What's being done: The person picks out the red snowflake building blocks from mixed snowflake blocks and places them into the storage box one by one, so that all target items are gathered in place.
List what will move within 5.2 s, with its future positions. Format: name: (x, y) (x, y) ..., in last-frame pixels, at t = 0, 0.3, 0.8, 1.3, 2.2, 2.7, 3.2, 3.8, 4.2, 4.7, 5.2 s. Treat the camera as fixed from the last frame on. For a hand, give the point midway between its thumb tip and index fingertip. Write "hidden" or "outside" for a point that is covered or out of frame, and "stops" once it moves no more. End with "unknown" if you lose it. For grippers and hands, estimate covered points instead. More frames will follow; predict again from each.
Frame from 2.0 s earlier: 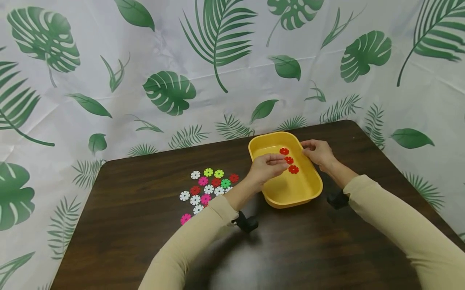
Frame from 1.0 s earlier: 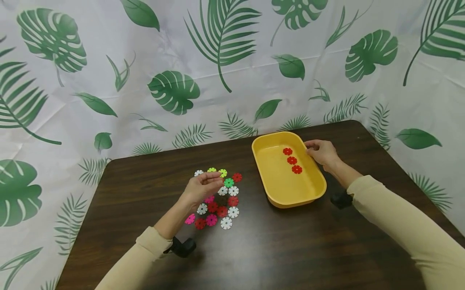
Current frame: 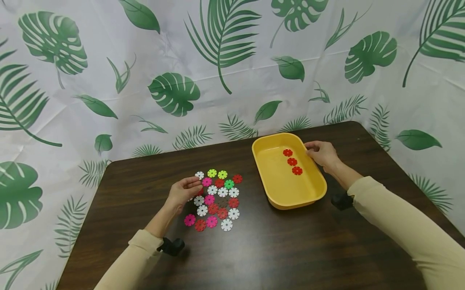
red snowflake block: (201, 191) (201, 191) (201, 191) (201, 191) (199, 190) (199, 190) (198, 190) (197, 189) (197, 187) (221, 174) (261, 168)
left hand: (202, 183) (199, 184) (200, 186) (201, 188) (203, 189) (203, 190) (203, 189) (203, 188) (203, 185) (225, 173) (263, 166)

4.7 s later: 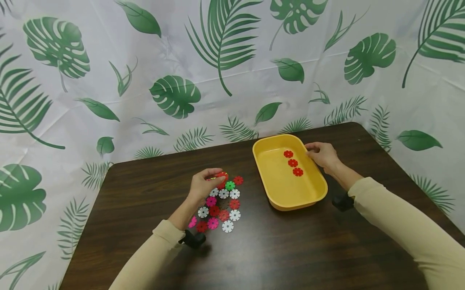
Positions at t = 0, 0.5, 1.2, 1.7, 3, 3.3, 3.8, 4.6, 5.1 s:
red snowflake block: (222, 176) (262, 169) (297, 171) (299, 176) (302, 180) stops
left hand: (225, 175) (264, 168) (300, 170) (303, 177) (303, 176) (299, 173) (260, 178) (212, 203) (203, 217)

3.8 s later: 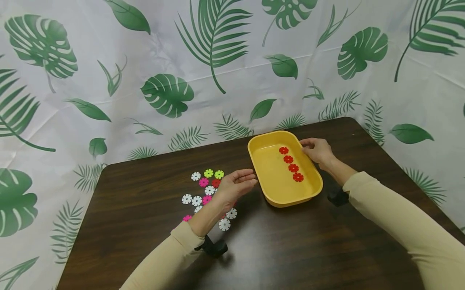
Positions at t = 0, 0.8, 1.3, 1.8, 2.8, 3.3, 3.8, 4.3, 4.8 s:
red snowflake block: (198, 226) (198, 226) (198, 226) (198, 226) (197, 224) (197, 223) (194, 221) (207, 209) (236, 186)
left hand: (256, 176) (208, 203) (199, 217) (200, 219) (202, 222) (203, 223) (200, 221) (210, 207) (241, 185)

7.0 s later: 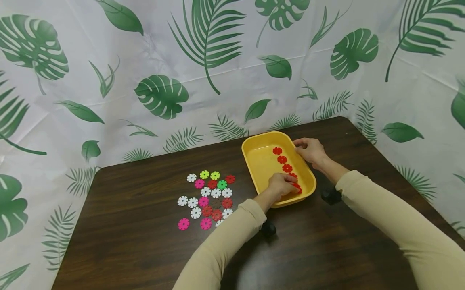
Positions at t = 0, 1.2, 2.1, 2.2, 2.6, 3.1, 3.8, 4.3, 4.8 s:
left hand: (301, 186) (300, 184) (292, 171) (286, 169) (251, 168) (216, 191) (210, 206) stops

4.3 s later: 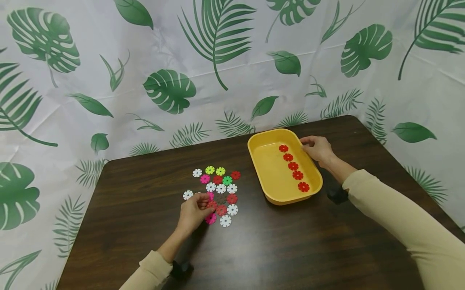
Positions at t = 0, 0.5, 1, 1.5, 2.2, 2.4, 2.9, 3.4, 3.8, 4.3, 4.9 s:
red snowflake block: (212, 205) (212, 206) (212, 207) (211, 206) (210, 204) (210, 203) (222, 184) (252, 161) (268, 149) (278, 137) (274, 141)
left hand: (214, 203) (215, 204) (216, 205) (216, 206) (215, 204) (215, 203) (228, 183) (256, 160) (273, 148) (282, 136) (279, 140)

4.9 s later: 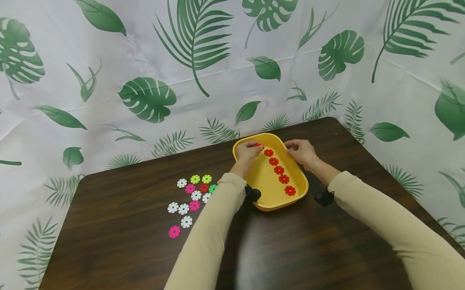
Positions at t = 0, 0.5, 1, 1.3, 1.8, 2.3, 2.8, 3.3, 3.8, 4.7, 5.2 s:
left hand: (263, 144) (262, 149) (260, 151) (258, 151) (257, 148) (260, 139) (227, 152) (212, 167) (206, 175) (205, 185) (206, 186)

